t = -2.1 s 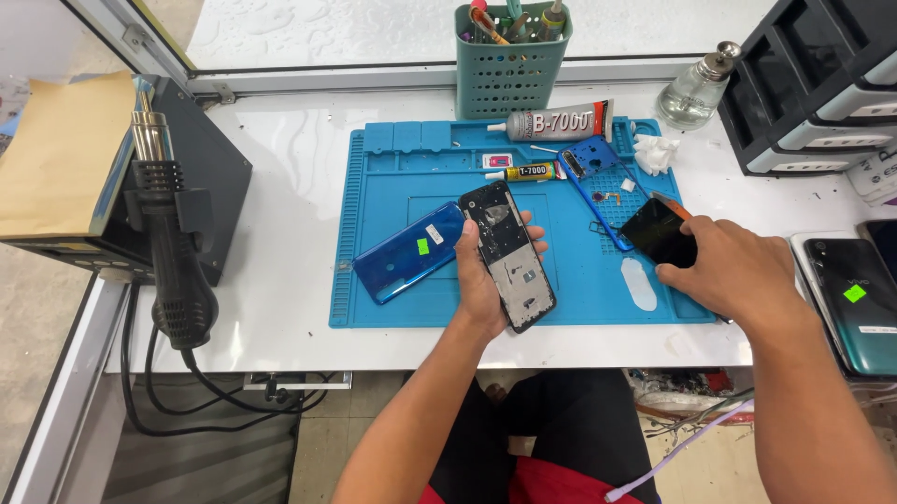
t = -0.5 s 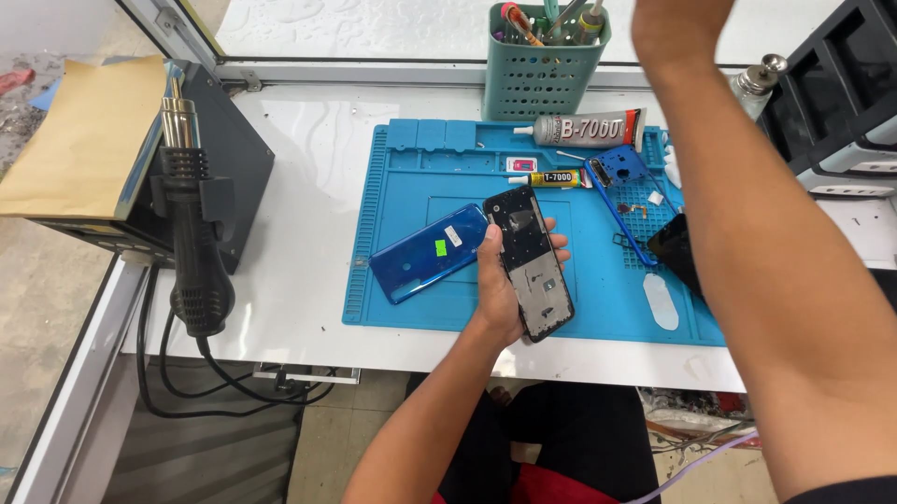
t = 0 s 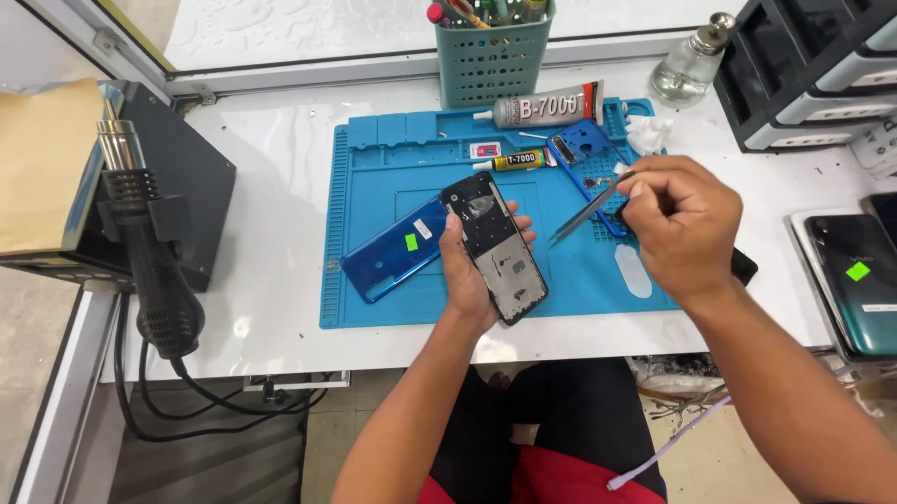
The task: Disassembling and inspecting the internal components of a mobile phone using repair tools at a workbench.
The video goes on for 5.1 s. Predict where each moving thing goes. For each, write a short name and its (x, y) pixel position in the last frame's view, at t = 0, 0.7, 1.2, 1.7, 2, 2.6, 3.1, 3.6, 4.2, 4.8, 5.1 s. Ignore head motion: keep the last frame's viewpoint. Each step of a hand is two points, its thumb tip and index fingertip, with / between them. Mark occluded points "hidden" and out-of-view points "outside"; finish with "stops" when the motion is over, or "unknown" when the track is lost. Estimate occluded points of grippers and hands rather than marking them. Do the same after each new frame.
metal tweezers: (596, 206) (618, 258) (632, 340) (622, 345) (601, 358) (607, 357) (594, 355) (591, 344) (699, 344) (703, 352) (654, 344)
left hand: (449, 215)/(515, 201) (493, 244)/(494, 200) (519, 258)/(504, 211) (524, 264)/(507, 214) (522, 265)/(501, 216) (521, 265)/(501, 216) (520, 267)/(499, 218) (522, 268)/(499, 219) (521, 267)/(499, 217) (521, 268)/(499, 216) (526, 272)/(505, 221)
right hand: (649, 178)/(627, 183) (583, 254)/(571, 250) (588, 316)/(593, 317) (579, 318)/(585, 327) (571, 329)/(573, 338) (576, 326)/(580, 334) (566, 321)/(570, 333) (573, 311)/(570, 321) (676, 321)/(645, 303) (665, 334)/(628, 290) (612, 322)/(605, 315)

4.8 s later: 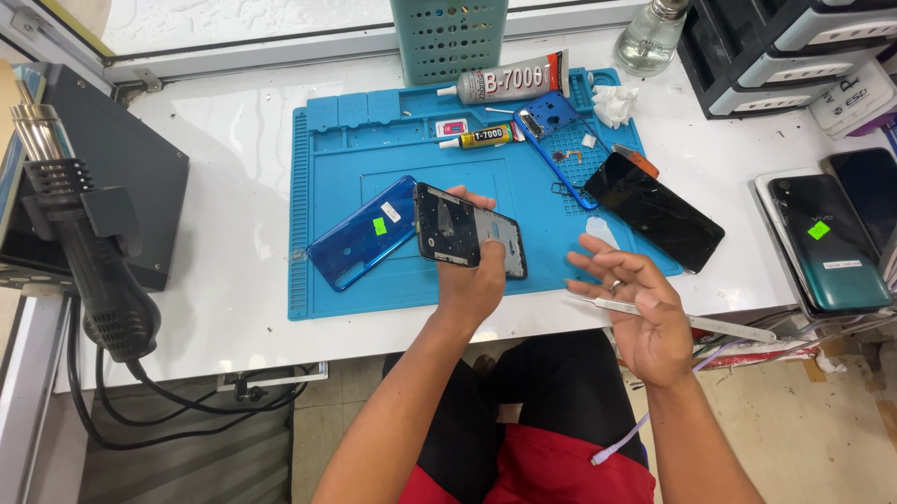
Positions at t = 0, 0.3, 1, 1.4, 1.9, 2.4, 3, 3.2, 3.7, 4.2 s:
black and silver phone chassis: (469, 231) (474, 235) (481, 246) (478, 240) (476, 237) (471, 235) (470, 232) (468, 230) (490, 230) (494, 219)
metal tweezers: (673, 316) (624, 312) (598, 320) (576, 336) (578, 339) (563, 304) (565, 300) (557, 276) (590, 332) (580, 330)
left hand: (490, 243)/(464, 190) (494, 248)/(469, 195) (503, 257)/(484, 203) (497, 251)/(474, 199) (491, 250)/(469, 200) (492, 248)/(469, 199) (489, 245)/(468, 196) (490, 246)/(468, 196) (491, 227)/(494, 193) (487, 206)/(454, 151)
right hand: (635, 301)/(598, 260) (582, 293)/(576, 286) (556, 293)/(558, 296) (540, 302)/(540, 313) (544, 299)/(545, 315) (535, 275)/(536, 288) (535, 271)/(535, 283) (532, 255)/(531, 269) (554, 300)/(553, 314) (547, 294)/(550, 311)

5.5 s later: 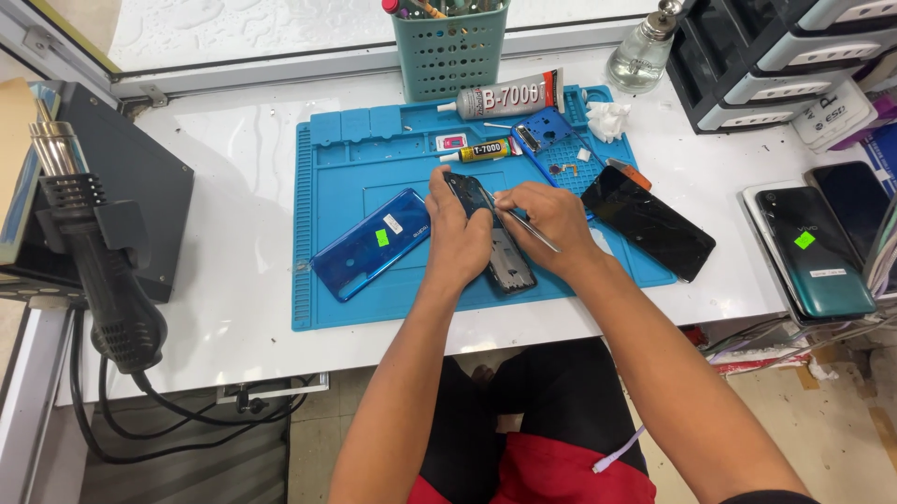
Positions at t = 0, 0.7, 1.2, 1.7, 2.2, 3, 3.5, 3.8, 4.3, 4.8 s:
black and silver phone chassis: (491, 234) (490, 235) (491, 235) (491, 228) (536, 264) (493, 214) (481, 220) (489, 226) (494, 233) (497, 238)
metal tweezers: (523, 224) (528, 215) (605, 307) (632, 301) (644, 321) (571, 307) (613, 319) (598, 310) (594, 306) (569, 300)
left hand: (476, 222)/(444, 168) (476, 227)/(446, 171) (487, 234)/(452, 167) (545, 242)/(441, 179) (571, 267)/(553, 226) (468, 215)/(483, 167) (498, 240)/(500, 173) (503, 253)/(481, 170) (510, 257)/(489, 176) (512, 258)/(489, 177)
right hand: (498, 202)/(501, 214) (503, 202)/(505, 205) (555, 287)/(555, 288) (577, 272)/(565, 271) (569, 308)/(561, 294) (536, 277)/(539, 275) (574, 286)/(569, 284) (561, 287)/(566, 288) (556, 284)/(563, 286) (547, 277)/(548, 288)

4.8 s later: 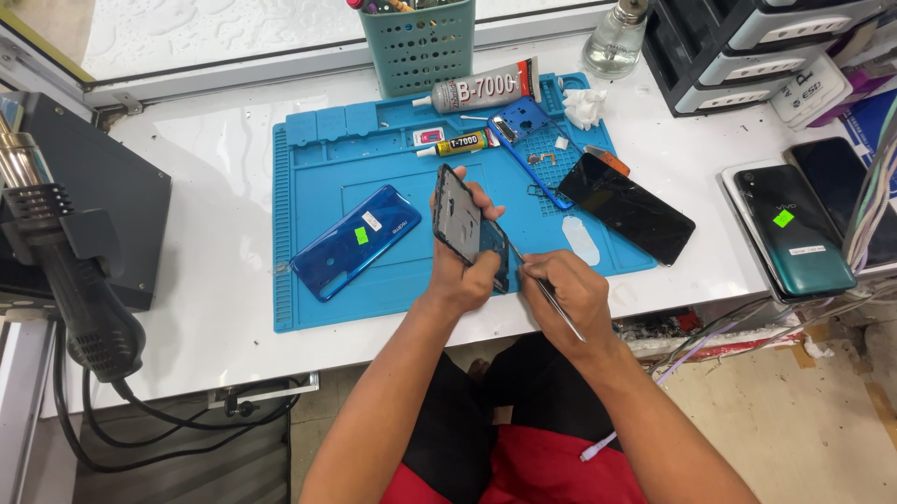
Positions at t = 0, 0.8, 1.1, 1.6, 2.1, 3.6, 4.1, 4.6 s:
metal tweezers: (544, 287) (573, 315) (571, 314) (562, 319) (541, 282) (537, 274) (496, 216) (495, 206)
left hand: (487, 248)/(458, 167) (481, 228)/(438, 159) (471, 228)/(421, 157) (462, 224)/(419, 161) (460, 225)/(420, 163) stops
right hand: (521, 266)/(523, 277) (541, 296)/(542, 310) (541, 298)/(541, 311) (530, 292)/(536, 308) (508, 258)/(513, 266) (506, 253)/(508, 258) (471, 200)/(476, 206) (469, 193)/(473, 200)

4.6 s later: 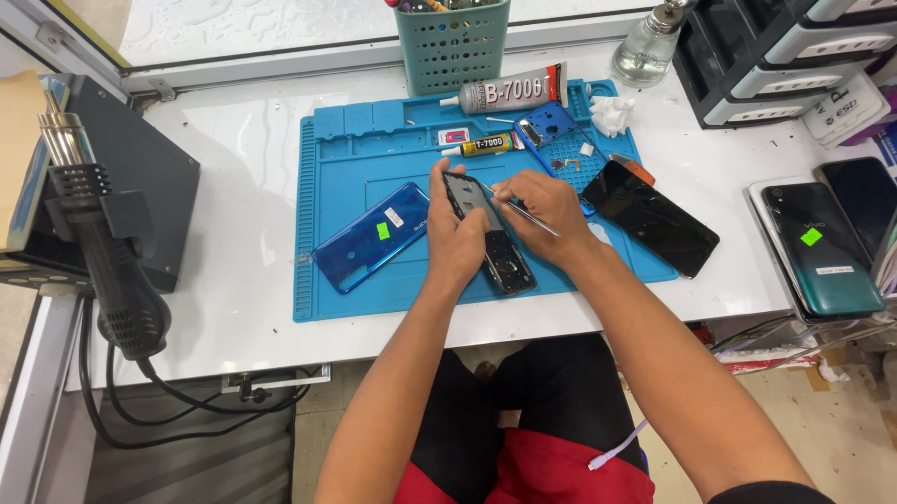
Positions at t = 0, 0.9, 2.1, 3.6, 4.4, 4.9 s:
black and silver phone chassis: (489, 234) (490, 234) (489, 235) (489, 235) (495, 245) (484, 251)
metal tweezers: (520, 210) (528, 215) (531, 192) (527, 195) (544, 210) (518, 237)
left hand: (482, 232)/(446, 162) (483, 231)/(447, 163) (482, 230)/(449, 164) (482, 231)/(453, 164) (485, 239)/(476, 161) (481, 237)/(486, 168)
right hand: (495, 196)/(499, 203) (495, 200)/(503, 205) (496, 186)/(505, 186) (493, 186)/(505, 188) (518, 175)/(510, 172) (506, 190)/(512, 197)

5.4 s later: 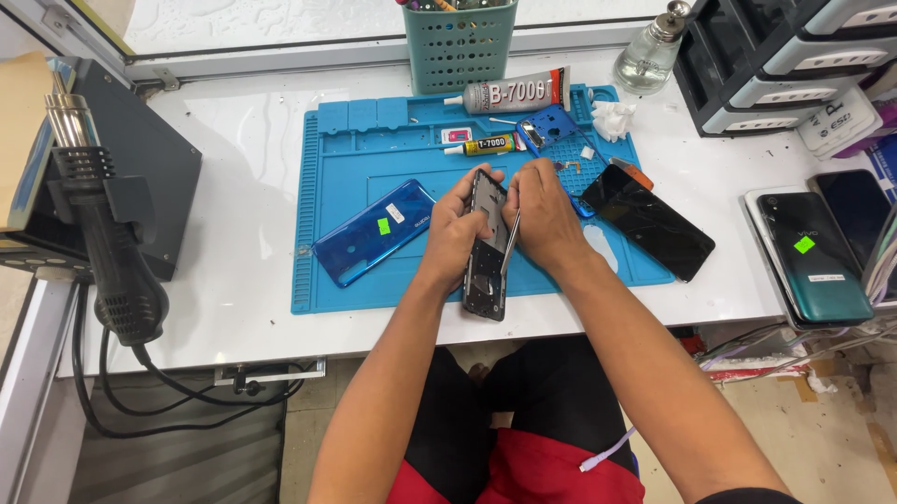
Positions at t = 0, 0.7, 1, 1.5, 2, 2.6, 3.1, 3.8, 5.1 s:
black and silver phone chassis: (485, 245) (488, 239) (485, 234) (476, 228) (479, 231) (530, 233) (466, 207) (468, 202) (476, 204)
black phone screen panel: (648, 221) (648, 221) (648, 221) (648, 221) (648, 221) (648, 221) (648, 221) (648, 221) (686, 206)
metal tweezers: (512, 238) (550, 231) (617, 284) (627, 379) (582, 304) (584, 300) (624, 311) (755, 252) hidden
left hand: (487, 236)/(492, 166) (480, 230)/(482, 163) (477, 231)/(481, 150) (468, 227)/(458, 132) (467, 226)/(470, 133) (531, 239)/(524, 164) (485, 218)/(487, 174) (437, 179)/(499, 167) (443, 181)/(494, 159)
right hand: (513, 190)/(520, 197) (536, 194)/(540, 204) (584, 218)/(571, 245) (573, 316)/(561, 317) (522, 299)/(507, 315) (549, 277)/(527, 289) (574, 321)/(576, 318) (739, 276)/(760, 288) (678, 243)/(701, 179)

